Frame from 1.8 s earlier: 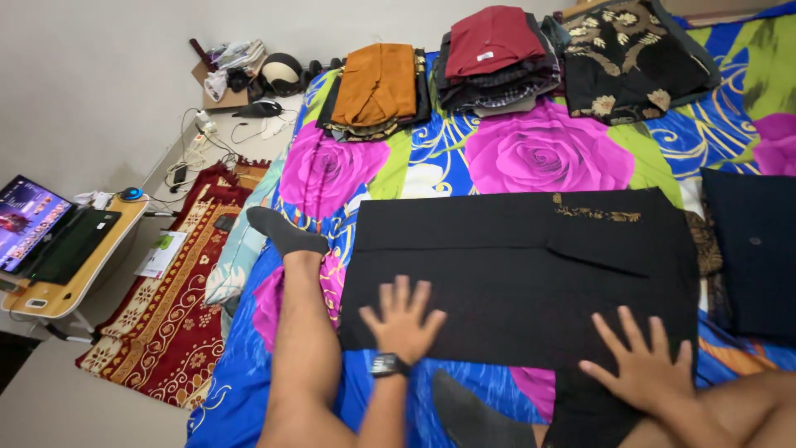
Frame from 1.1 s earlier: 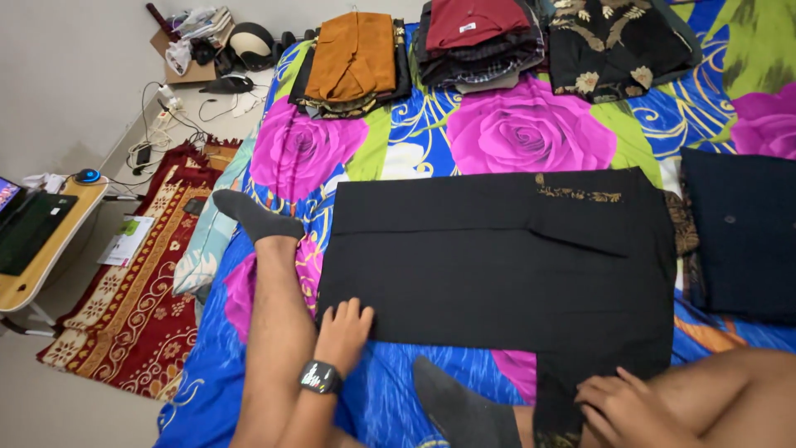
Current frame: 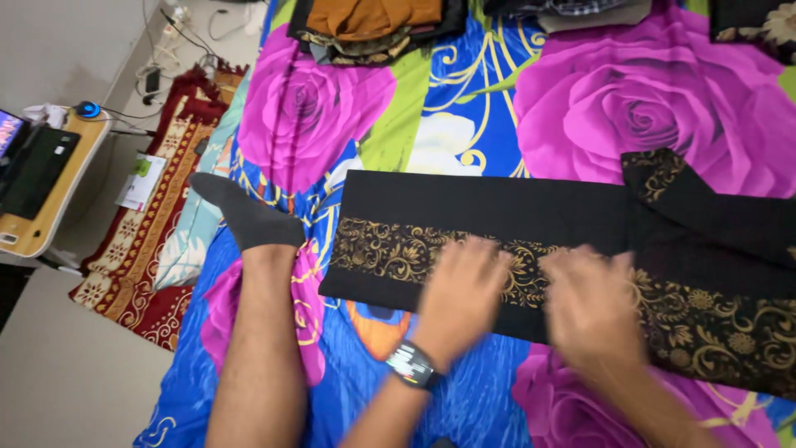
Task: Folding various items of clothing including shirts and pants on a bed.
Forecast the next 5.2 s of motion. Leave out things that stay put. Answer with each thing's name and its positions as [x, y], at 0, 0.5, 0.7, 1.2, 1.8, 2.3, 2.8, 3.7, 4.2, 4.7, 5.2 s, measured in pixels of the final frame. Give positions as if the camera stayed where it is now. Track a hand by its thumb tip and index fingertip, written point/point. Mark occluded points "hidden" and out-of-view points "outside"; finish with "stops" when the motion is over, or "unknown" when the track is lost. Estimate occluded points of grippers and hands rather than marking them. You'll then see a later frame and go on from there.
black shirt with gold floral trim: [566, 264] [579, 271] [579, 271] [579, 271] [579, 271] [579, 271] [579, 271] [579, 271] [579, 271] [586, 267] [585, 277]
left hand: [483, 280]/[494, 252] [399, 254]/[383, 223] [443, 278]/[433, 239] [419, 269]/[415, 231] [447, 278]/[438, 236] [518, 308]/[522, 268] [444, 279]/[427, 239] [472, 300]/[464, 254] [392, 276]/[365, 241] [346, 297]/[345, 289] [451, 310]/[451, 292]
right hand: [556, 285]/[556, 254] [496, 298]/[503, 257] [496, 295]/[501, 254] [495, 293]/[499, 251] [514, 312]/[518, 266] [570, 319]/[588, 276] [670, 335]/[706, 287] [631, 353]/[632, 303] [736, 365]/[760, 333] [756, 339]/[758, 332] [718, 348]/[736, 322]

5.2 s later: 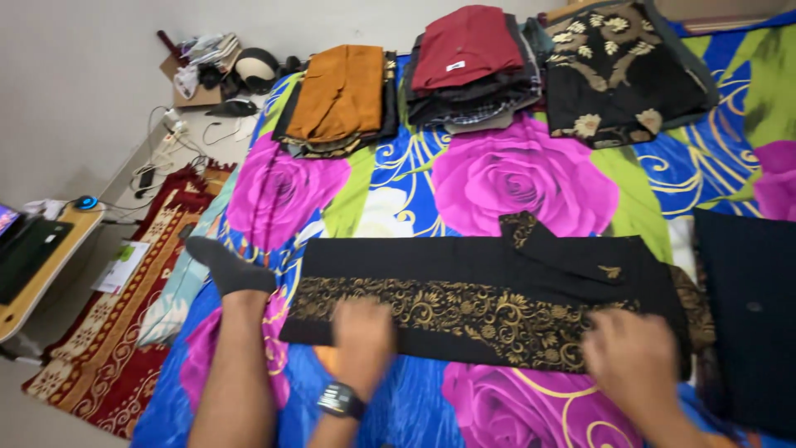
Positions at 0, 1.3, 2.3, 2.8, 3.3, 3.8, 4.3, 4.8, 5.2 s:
black shirt with gold floral trim: [495, 299] [482, 307] [486, 306] [486, 306] [486, 306] [486, 306] [486, 306] [415, 298] [428, 293]
left hand: [388, 331]/[386, 315] [517, 283]/[495, 273] [557, 309]/[534, 273] [566, 325]/[559, 285] [558, 328]/[541, 290] [492, 344]/[476, 304] [327, 313]/[305, 292] [312, 314]/[286, 306] [321, 308]/[311, 301]
right hand: [592, 341]/[600, 319] [601, 292]/[615, 275] [566, 315]/[588, 274] [574, 319]/[580, 279] [560, 315]/[572, 278] [566, 312]/[581, 276] [567, 302]/[572, 271] [340, 289]/[343, 273] [314, 270]/[350, 256]

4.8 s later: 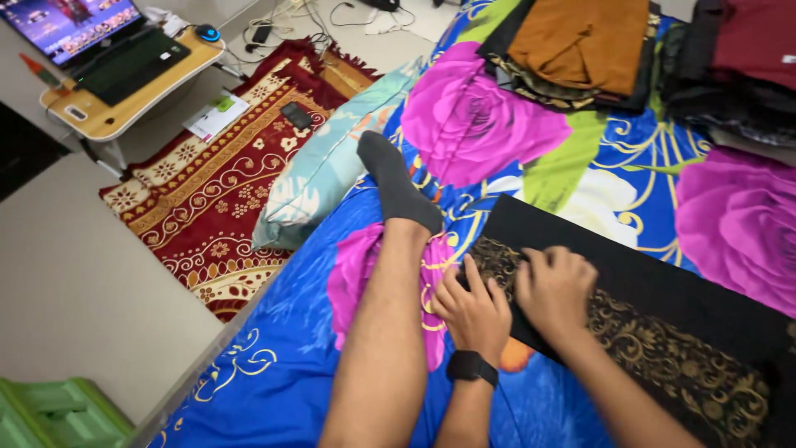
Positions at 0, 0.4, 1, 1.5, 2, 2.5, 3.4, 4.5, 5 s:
black shirt with gold floral trim: [647, 333] [654, 333] [779, 406] outside [779, 434] outside outside outside outside
left hand: [491, 280]/[465, 256] [503, 278]/[494, 265] [663, 374]/[664, 346] [723, 424]/[703, 375] [607, 378]/[597, 356] [755, 375]/[758, 323] [714, 408]/[703, 356] [642, 437]/[646, 425] outside
right hand: [523, 266]/[531, 250] [486, 226]/[522, 229] [682, 287]/[675, 276] outside outside [768, 383]/[780, 342] outside outside outside

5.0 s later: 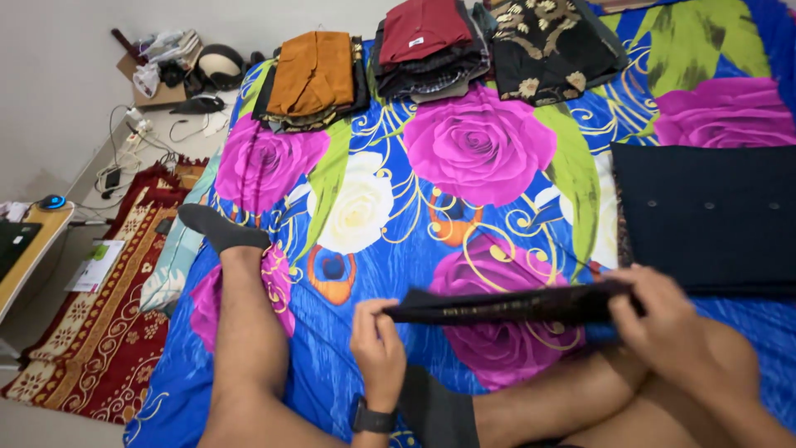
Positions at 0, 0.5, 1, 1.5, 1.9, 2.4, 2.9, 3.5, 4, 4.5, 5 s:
black shirt with gold floral trim: [504, 305] [493, 288] [490, 280] [490, 280] [490, 280] [490, 280] [490, 280] [490, 280] [489, 289] [476, 280] [730, 224]
left hand: [387, 316]/[394, 308] [420, 247]/[414, 237] [450, 252]/[437, 228] [439, 270]/[418, 247] [443, 299]/[420, 272] [453, 340]/[439, 306] [427, 373]/[427, 345] [438, 329]/[424, 318] [426, 297]/[428, 299] [416, 292]/[412, 281] [638, 201]/[634, 190]
right hand: [614, 295]/[610, 274] [508, 230]/[519, 204] [479, 249]/[483, 225] [469, 254]/[476, 230] [478, 303]/[485, 264] [527, 346]/[509, 314] [556, 342]/[566, 340] [599, 274]/[607, 271] [547, 254]/[544, 254] [547, 252]/[547, 234] outside

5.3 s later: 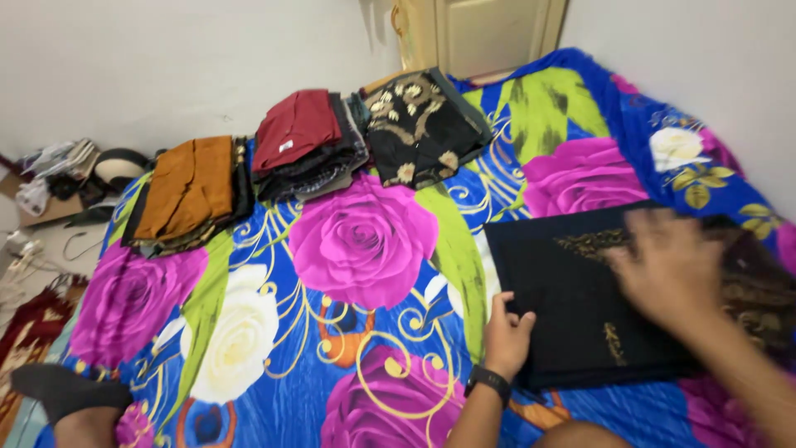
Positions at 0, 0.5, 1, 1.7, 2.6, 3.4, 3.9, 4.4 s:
black shirt with gold floral trim: [634, 299] [612, 306] stops
black batik shirt with beige leaf pattern: [420, 128] [420, 128] [420, 128] [420, 128] [368, 173] [364, 433] outside outside
left hand: [528, 315]/[509, 297] [331, 369]/[336, 336] [297, 408]/[327, 354] [338, 396]/[336, 351] [347, 412]/[335, 352] outside/[24, 389] [230, 404]/[234, 380] outside
right hand: [611, 255]/[638, 216] [520, 305]/[531, 266] [523, 308]/[536, 270] [532, 268]/[536, 251] [399, 278]/[399, 276] outside outside outside

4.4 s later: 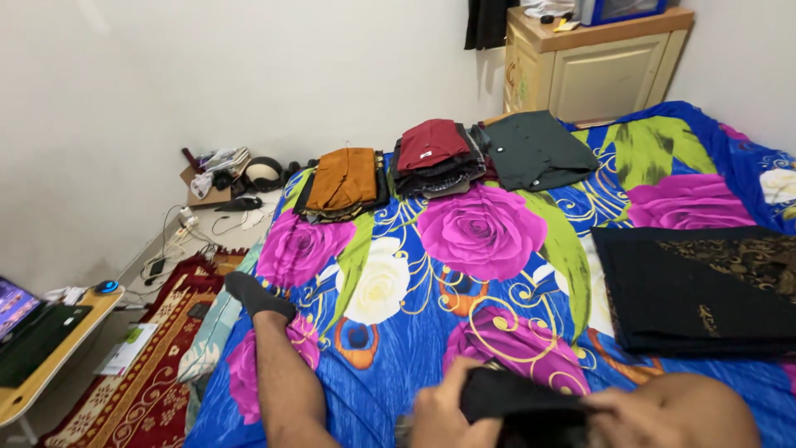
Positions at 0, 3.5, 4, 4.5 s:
black batik shirt with beige leaf pattern: [522, 411] [437, 293] [438, 315] [450, 349]
left hand: [502, 405]/[490, 365] [263, 260]/[255, 264] [326, 365]/[309, 328] unknown
right hand: [738, 382]/[735, 350] [538, 171]/[528, 151] [603, 354]/[619, 341] [638, 349]/[648, 342]

